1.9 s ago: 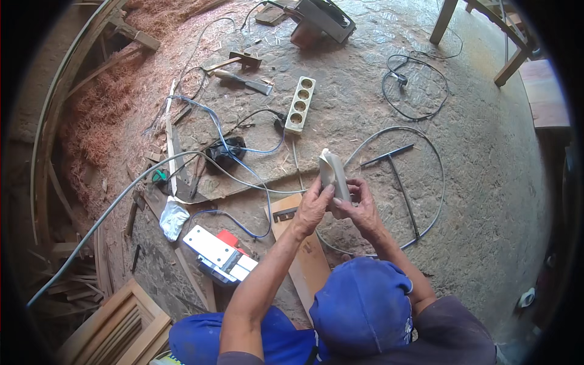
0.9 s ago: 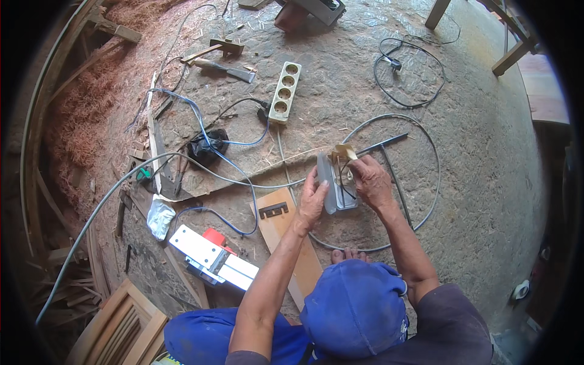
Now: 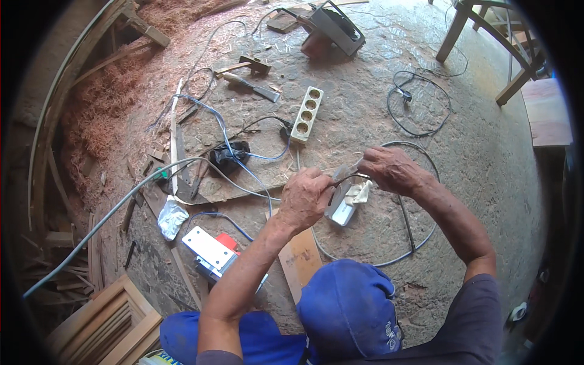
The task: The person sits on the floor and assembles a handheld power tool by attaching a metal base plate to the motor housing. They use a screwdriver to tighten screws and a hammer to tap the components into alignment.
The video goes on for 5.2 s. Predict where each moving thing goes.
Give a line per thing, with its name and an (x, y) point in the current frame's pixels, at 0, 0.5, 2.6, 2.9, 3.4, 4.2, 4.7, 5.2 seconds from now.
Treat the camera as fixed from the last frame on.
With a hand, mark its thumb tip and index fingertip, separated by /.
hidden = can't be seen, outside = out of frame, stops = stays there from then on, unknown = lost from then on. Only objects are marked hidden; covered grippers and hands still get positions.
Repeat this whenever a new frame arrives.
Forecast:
thin-framed eyeglasses: (347, 174) (245, 196) hidden hidden hidden hidden hidden hidden
red electric planer with metal base: (216, 256) (216, 256) (216, 256) (218, 263) (234, 258) (230, 252) (214, 236) (221, 272)
left hand: (330, 189)/(331, 183) (179, 226)/(175, 212) unknown
right hand: (367, 175)/(365, 171) (320, 159)/(320, 146) outside/(117, 333) (159, 241)/(167, 220) (198, 241)/(203, 224) (333, 293)/(332, 225) (366, 309)/(317, 251) (215, 252)/(207, 206)

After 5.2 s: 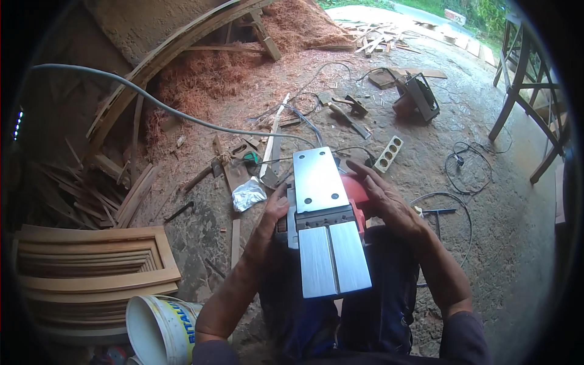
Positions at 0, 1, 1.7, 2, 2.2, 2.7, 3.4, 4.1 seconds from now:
red electric planer with metal base: (327, 217) (302, 241) (319, 242) (329, 242) (330, 235) (342, 218) stops
left hand: (283, 201)/(299, 186) (263, 227)/(286, 205) (281, 230)/(292, 206) (272, 241)/(276, 215) (278, 248)/(286, 225) (292, 211)/(293, 207) (288, 211)/(290, 206) (286, 206)/(295, 204)
right hand: (364, 175)/(348, 162) (355, 239)/(356, 225) (398, 202)/(400, 182) (366, 205)/(353, 193) (360, 202)/(353, 195) (361, 195)/(360, 203) (362, 201)/(359, 203) (361, 200)/(357, 204)

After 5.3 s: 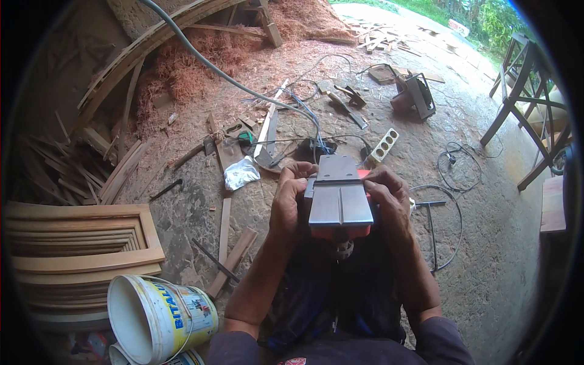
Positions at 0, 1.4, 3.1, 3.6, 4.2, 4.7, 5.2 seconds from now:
red electric planer with metal base: (339, 194) (340, 210) (345, 192) (345, 192) (343, 190) stops
left hand: (301, 182)/(308, 166) (302, 211)/(305, 179) (307, 175)/(312, 160) (312, 177)/(314, 160) stops
right hand: (366, 185)/(364, 187) (343, 203)/(344, 199) (368, 174)/(366, 182) stops

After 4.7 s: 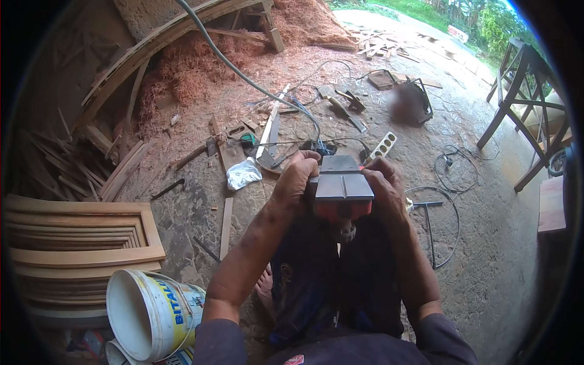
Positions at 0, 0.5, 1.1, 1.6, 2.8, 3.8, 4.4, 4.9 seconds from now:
left hand: (316, 171)/(318, 155) (315, 169)/(318, 154) (317, 170)/(320, 156) (316, 171)/(320, 156) (317, 169)/(320, 156) (315, 171)/(318, 160) (311, 172)/(312, 167) (307, 170)/(309, 163)

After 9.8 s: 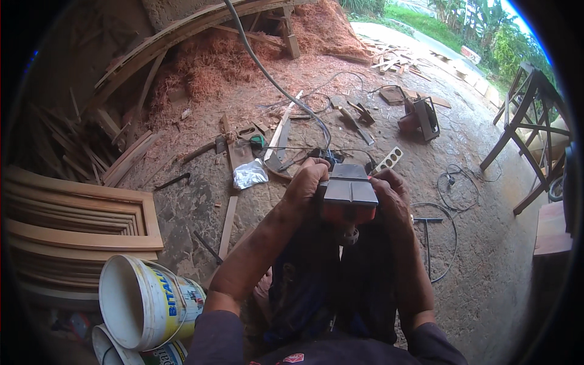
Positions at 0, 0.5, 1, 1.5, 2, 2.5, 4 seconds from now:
left hand: (324, 176)/(328, 165) (325, 176)/(328, 166) (325, 173)/(327, 165) (322, 182)/(325, 179) (319, 181)/(323, 179) (317, 174)/(319, 167) (318, 172)/(321, 166)
right hand: (373, 179)/(371, 185) (372, 180)/(371, 185) (373, 179)/(372, 185) (371, 181)/(370, 186) (370, 181)/(369, 185) (372, 180)/(370, 185) (377, 176)/(375, 173)

